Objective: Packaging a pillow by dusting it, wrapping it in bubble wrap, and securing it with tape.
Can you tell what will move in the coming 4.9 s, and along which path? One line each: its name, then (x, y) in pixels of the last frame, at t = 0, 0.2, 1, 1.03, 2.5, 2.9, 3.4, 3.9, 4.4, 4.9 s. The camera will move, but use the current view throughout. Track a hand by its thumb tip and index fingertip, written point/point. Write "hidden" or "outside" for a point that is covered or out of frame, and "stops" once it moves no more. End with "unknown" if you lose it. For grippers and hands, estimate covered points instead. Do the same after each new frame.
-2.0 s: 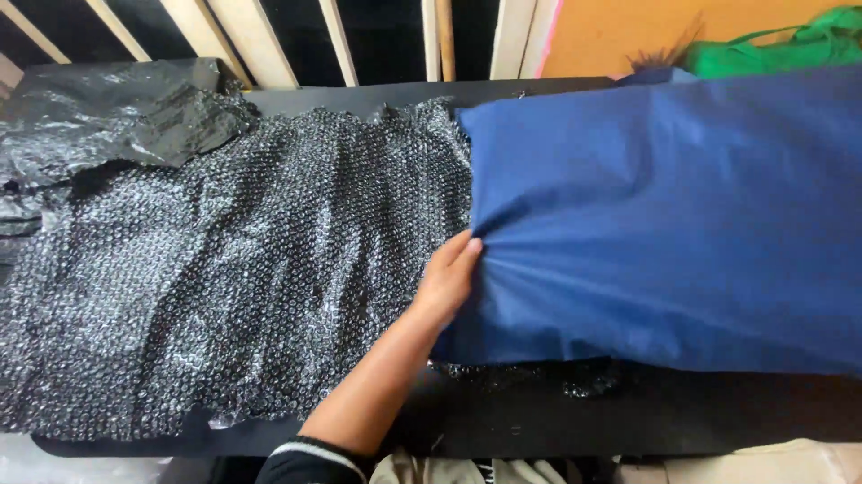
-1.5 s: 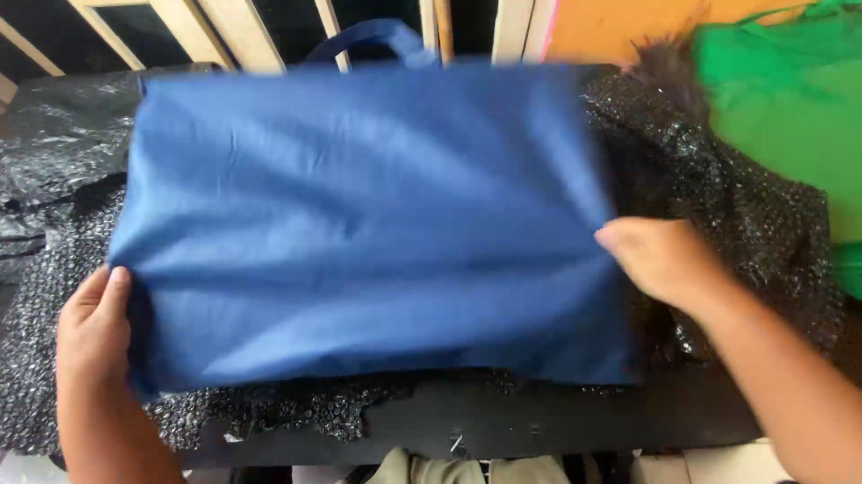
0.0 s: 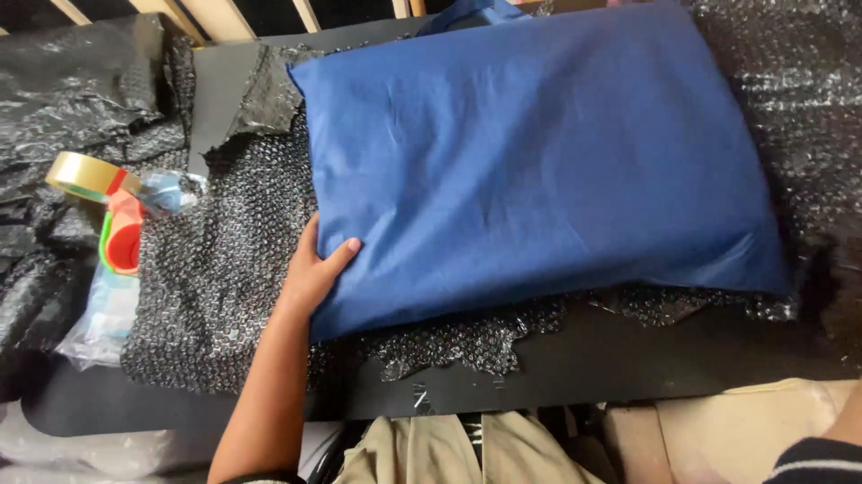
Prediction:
pillow in blue fabric bag: (532, 168) (539, 170) (527, 176) (528, 176) (548, 162) stops
black bubble wrap sheet: hidden (235, 266) (283, 235) (285, 233) (231, 254) (369, 239) (368, 236) (385, 255) (382, 208) (407, 200)
left hand: (364, 239)/(326, 205) (341, 238)/(324, 211) (218, 122)/(223, 109) (205, 121)/(207, 108) (225, 272)/(227, 233) (474, 265)/(461, 224) (412, 275)/(420, 233) (247, 139)/(284, 152) outside outside/(434, 2)

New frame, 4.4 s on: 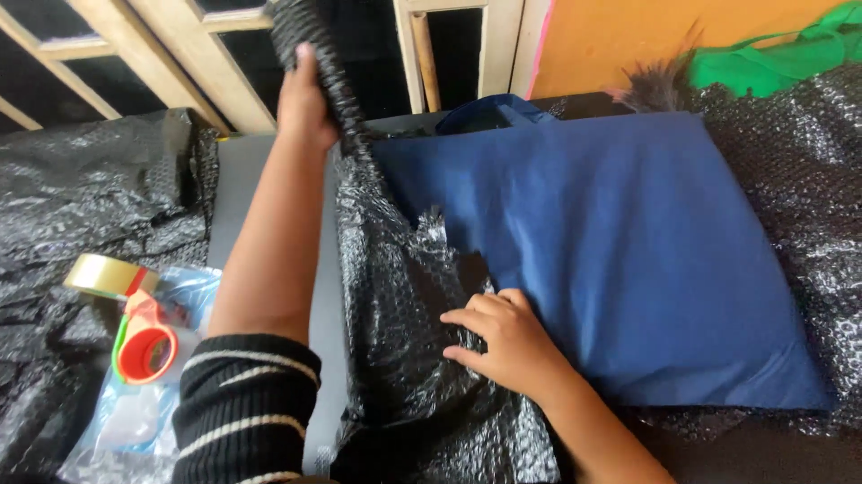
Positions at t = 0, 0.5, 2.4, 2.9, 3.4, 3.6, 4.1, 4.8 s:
pillow in blue fabric bag: (579, 262) (579, 262) (427, 269) (442, 267) stops
black bubble wrap sheet: (411, 323) (435, 321) (748, 278) (735, 266) (711, 264) (681, 242) (439, 289) (427, 316)
left hand: (304, 49)/(308, 59) (461, 106)/(454, 108) (286, 355)/(253, 290) (297, 345)/(258, 283) (303, 347)/(269, 270) (310, 345)/(280, 271) (294, 326)/(292, 276) (307, 334)/(284, 277)
right hand: (446, 353)/(442, 321) (453, 366)/(450, 331) (607, 315)/(590, 306) unknown

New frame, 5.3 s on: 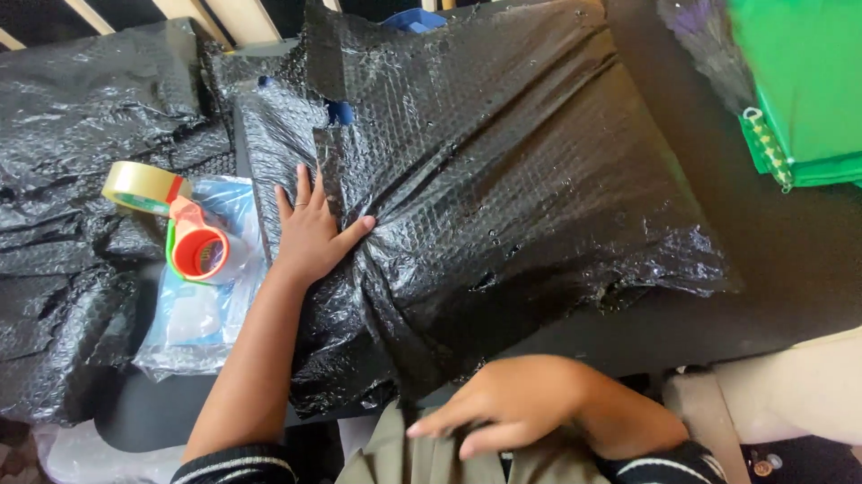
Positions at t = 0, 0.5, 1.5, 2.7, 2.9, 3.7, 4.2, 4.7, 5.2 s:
black bubble wrap sheet: (478, 195) (475, 211) (466, 179) (448, 175) (447, 174) (476, 180) (470, 151) (464, 160) (465, 161)
left hand: (372, 220)/(333, 223) (347, 206)/(326, 243) (354, 212)/(333, 247) (366, 173)/(354, 130) (349, 175)/(363, 134) (338, 150)/(343, 140) (269, 10)/outside (330, 144)/(340, 117) (313, 147)/(314, 119)
right hand: (460, 445)/(415, 417) (628, 269)/(642, 249) (581, 7)/outside (394, 35)/outside (359, 17)/outside (352, 133)/(331, 107) (354, 130)/(332, 99) (358, 126)/(337, 99) (357, 123)/(335, 95)

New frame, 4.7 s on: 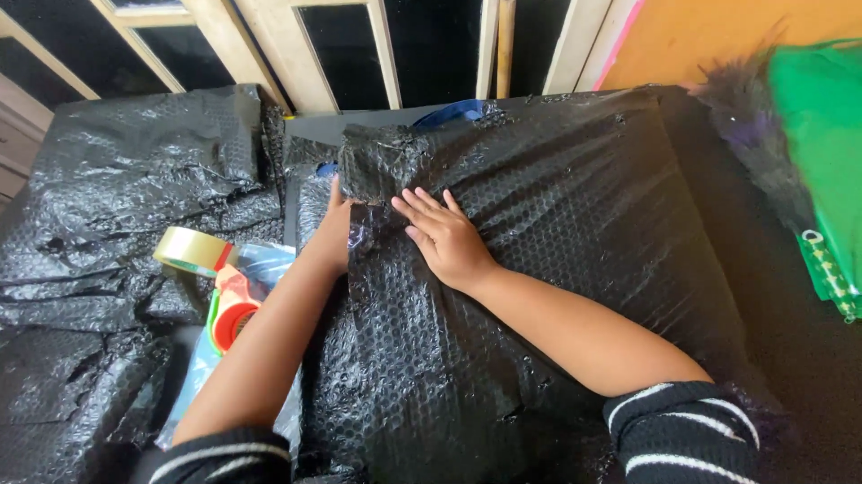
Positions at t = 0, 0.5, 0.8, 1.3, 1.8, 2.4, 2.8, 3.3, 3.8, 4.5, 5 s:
black bubble wrap sheet: (512, 269) (511, 267) (518, 265) (520, 271) (511, 299) (518, 288) (516, 285) (518, 283) (518, 282) (532, 282) (531, 290)
orange and green tape dispenser: (232, 315) (232, 315) (232, 315) (232, 315) (232, 315) (232, 315) (232, 315) (232, 315) (234, 309) (287, 275) (356, 267)
left hand: (378, 238)/(390, 211) (357, 233)/(361, 205) (348, 232)/(347, 203) (385, 301)/(381, 253) (373, 291)/(375, 249) (388, 301)/(384, 260) (339, 271)/(324, 225) (394, 333)/(360, 245) (284, 321)/(199, 285) (217, 323)/(280, 267) (354, 280)/(339, 242)
right hand: (409, 227)/(392, 201) (410, 226)/(391, 199) (407, 226)/(389, 199) (386, 236)/(367, 212) (379, 258)/(380, 229) (346, 278)/(343, 229) (346, 326)/(340, 231) (384, 263)/(377, 188) (388, 295)/(372, 199) (382, 295)/(367, 197) (384, 283)/(347, 225)

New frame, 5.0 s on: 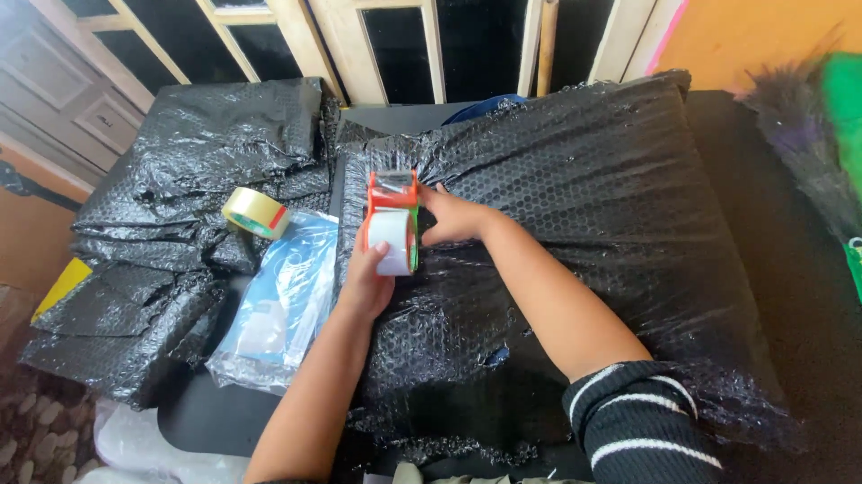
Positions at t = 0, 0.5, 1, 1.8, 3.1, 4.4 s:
orange and green tape dispenser: (392, 225) (406, 237) (411, 237) (417, 226) (410, 246) (414, 252)
left hand: (390, 237)/(380, 206) (422, 275)/(383, 214) (430, 280)/(377, 216) (430, 266)/(417, 260) (378, 272)/(392, 266) (382, 273)/(384, 278)
right hand: (416, 245)/(389, 191) (413, 200)/(415, 155) (422, 201)/(423, 191) (437, 193)/(447, 189) (449, 198)/(460, 199) (439, 198)/(466, 197)

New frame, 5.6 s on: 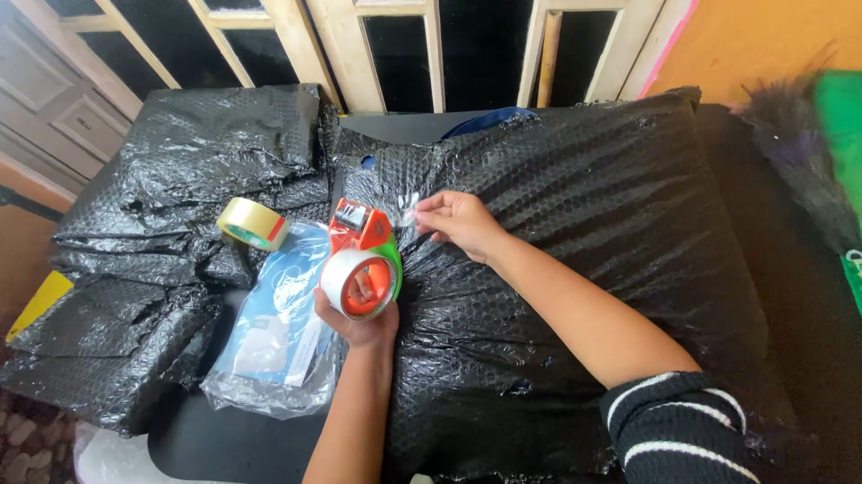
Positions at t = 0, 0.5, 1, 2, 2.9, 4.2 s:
black bubble wrap sheet: (552, 276) (552, 276) (546, 283) (553, 278) (562, 287) (544, 224)
orange and green tape dispenser: (361, 262) (357, 263) (357, 268) (325, 255) (256, 381) (286, 376)
left hand: (320, 278)/(358, 267) (304, 282)/(351, 280) (296, 288)/(350, 292) (269, 295)/(315, 311) (195, 435)/(262, 425) (239, 411)/(264, 356)
right hand: (418, 216)/(420, 208) (404, 221)/(411, 215) (398, 221)/(420, 201) (376, 300)/(386, 224) (429, 350)/(415, 260) (448, 241)/(454, 185)

